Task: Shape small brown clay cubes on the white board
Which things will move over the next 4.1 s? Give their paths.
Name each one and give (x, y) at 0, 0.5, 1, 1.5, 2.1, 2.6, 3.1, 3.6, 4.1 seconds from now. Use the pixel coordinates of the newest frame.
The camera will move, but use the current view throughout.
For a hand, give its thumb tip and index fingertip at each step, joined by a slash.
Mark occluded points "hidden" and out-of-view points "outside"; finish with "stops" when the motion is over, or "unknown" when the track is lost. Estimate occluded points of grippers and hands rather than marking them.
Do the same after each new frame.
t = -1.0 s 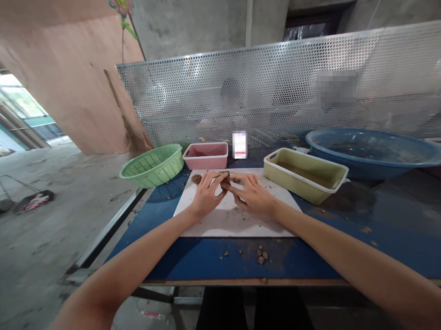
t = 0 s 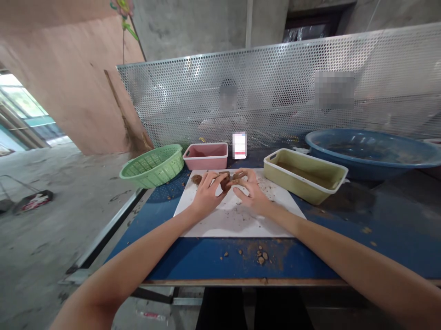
right hand: (233, 188)/(227, 185) (234, 189)/(227, 187) (233, 191)/(226, 184) (234, 189)/(229, 187) (235, 188)/(231, 185) (237, 187)/(231, 172) (235, 196)/(220, 184) (236, 196)/(219, 189) (238, 195)/(220, 188)

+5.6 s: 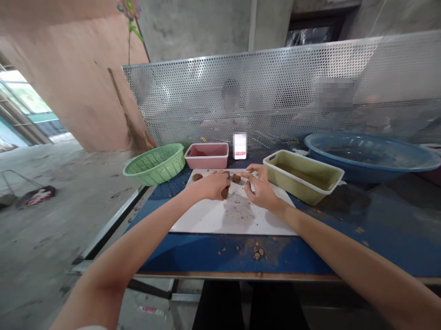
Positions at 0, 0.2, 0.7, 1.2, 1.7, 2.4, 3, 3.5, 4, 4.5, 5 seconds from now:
left hand: (223, 196)/(226, 192) (228, 200)/(233, 193) (229, 201)/(233, 184) (227, 201)/(231, 187) (229, 200)/(231, 188) (229, 202)/(231, 189) (225, 194)/(229, 186) (226, 191)/(227, 187) (228, 197)/(233, 189) (228, 197)/(235, 191) (228, 197)/(235, 193)
right hand: (247, 183)/(236, 174) (248, 182)/(238, 177) (240, 190)/(232, 190) (232, 194)/(226, 193) (230, 194)/(224, 195) (228, 194)/(226, 199) (228, 196)/(236, 202) (231, 198)/(237, 204) stops

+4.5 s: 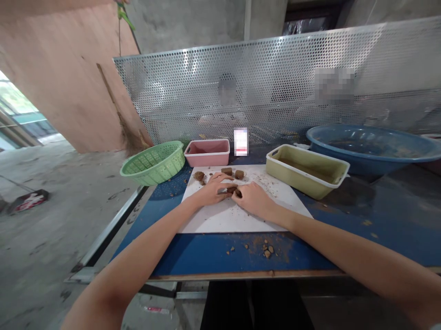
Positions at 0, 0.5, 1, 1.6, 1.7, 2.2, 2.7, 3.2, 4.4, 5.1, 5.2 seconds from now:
right hand: (235, 193)/(241, 201) (236, 193)/(240, 201) (235, 196)/(240, 198) (236, 196)/(240, 201) (236, 196)/(240, 201) (234, 196)/(240, 198) (235, 191)/(241, 196) (235, 194)/(237, 192) (236, 195)/(235, 193) (270, 161)/(287, 172) (270, 160)/(287, 173)

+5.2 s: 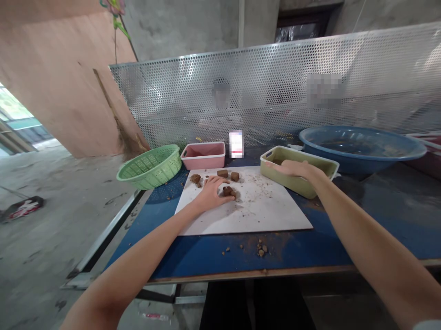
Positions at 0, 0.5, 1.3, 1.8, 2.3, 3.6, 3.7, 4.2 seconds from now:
right hand: (265, 161)/(282, 174) (248, 170)/(246, 176) (234, 186)/(236, 192) (230, 185)/(237, 191) (229, 185)/(234, 191) (234, 190)/(243, 200) (235, 189)/(243, 200) (234, 190)/(237, 197)

